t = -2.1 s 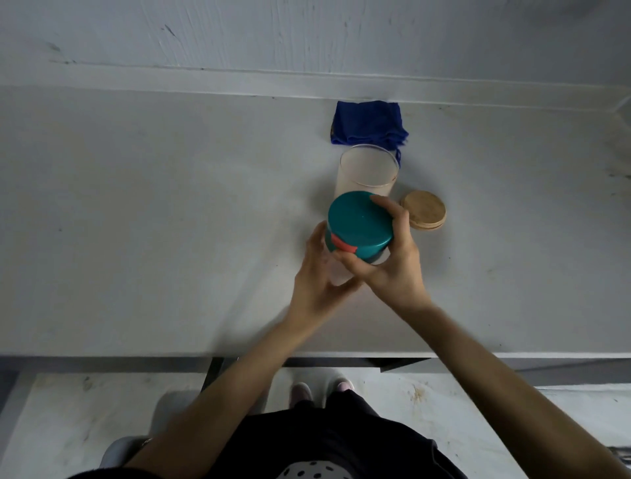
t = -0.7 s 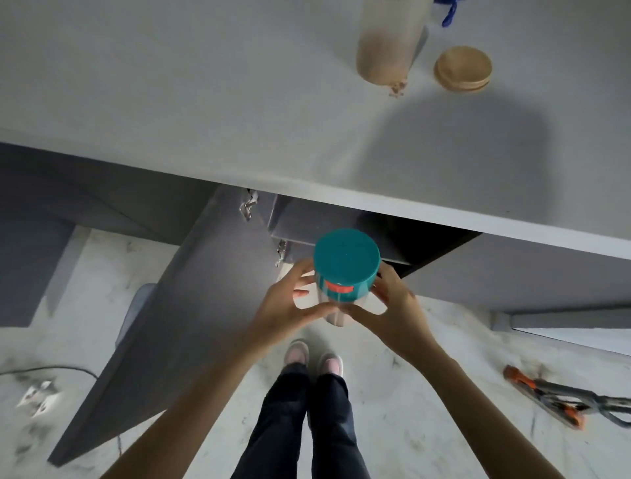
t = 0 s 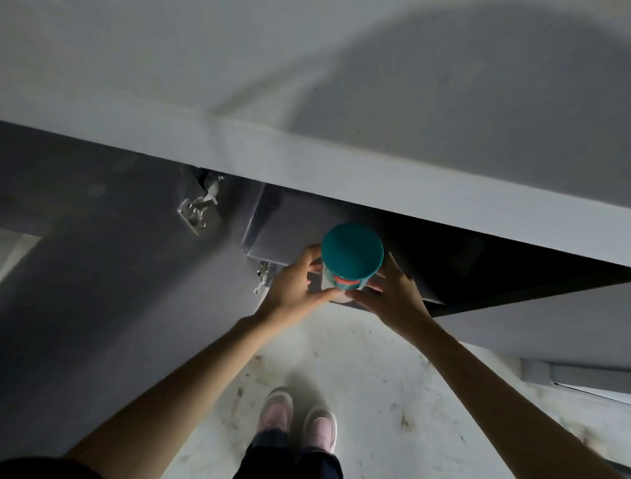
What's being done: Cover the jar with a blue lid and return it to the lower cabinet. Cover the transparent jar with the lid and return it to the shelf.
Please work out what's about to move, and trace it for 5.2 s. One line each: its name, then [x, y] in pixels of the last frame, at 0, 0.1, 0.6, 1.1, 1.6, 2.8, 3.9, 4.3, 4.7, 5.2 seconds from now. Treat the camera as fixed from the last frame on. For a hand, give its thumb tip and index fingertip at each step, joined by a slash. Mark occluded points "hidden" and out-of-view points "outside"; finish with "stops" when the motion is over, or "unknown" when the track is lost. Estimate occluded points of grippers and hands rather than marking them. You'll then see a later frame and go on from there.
jar with teal lid: [350, 261] [344, 245] [344, 231] [349, 241] [349, 241] hidden hidden hidden hidden hidden
left hand: [342, 291]/[328, 247] [337, 274]/[325, 235] [331, 258]/[325, 226] [323, 270]/[319, 247] [428, 270]/[428, 256] outside outside outside outside outside
right hand: [344, 291]/[360, 247] [338, 273]/[354, 236] [337, 256]/[358, 219] [378, 284]/[382, 256] [619, 371]/[552, 305] outside unknown

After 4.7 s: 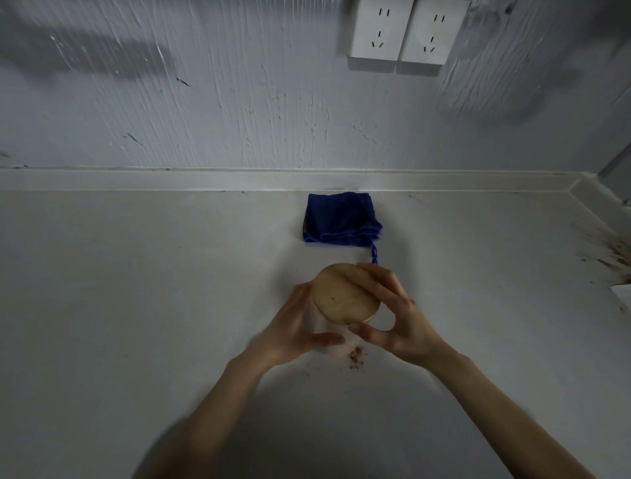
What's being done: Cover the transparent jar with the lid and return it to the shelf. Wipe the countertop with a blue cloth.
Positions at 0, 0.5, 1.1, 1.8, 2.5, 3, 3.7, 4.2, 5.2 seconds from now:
transparent jar with brown powder: [339, 319] [340, 312] [342, 301] [397, 72] hidden hidden hidden hidden hidden
round wooden lid: [346, 293] [345, 286] [348, 275] outside hidden hidden hidden hidden hidden
left hand: [352, 341]/[336, 283] [364, 329]/[329, 279] [342, 320]/[329, 265] [450, 63]/outside unknown
right hand: [346, 322]/[346, 269] [331, 311]/[359, 261] [345, 320]/[363, 278] [468, 32]/outside unknown

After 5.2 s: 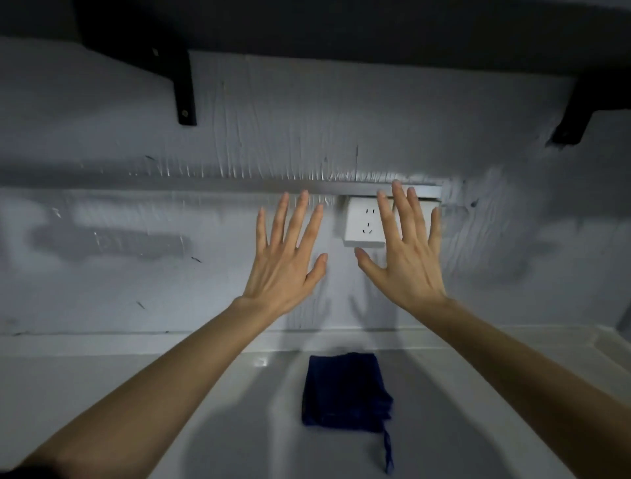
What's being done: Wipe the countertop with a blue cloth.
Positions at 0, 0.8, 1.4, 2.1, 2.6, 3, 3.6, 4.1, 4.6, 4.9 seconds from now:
folded blue cloth: [345, 392] [343, 386] [339, 403] outside outside outside outside outside outside outside
left hand: [327, 249]/[316, 204] [348, 366]/[339, 346] [336, 391]/[333, 367] outside/[316, 443] outside outside outside outside outside outside
right hand: [356, 244]/[380, 188] [350, 367]/[356, 338] [344, 393]/[348, 369] outside/[335, 442] outside outside outside outside outside outside

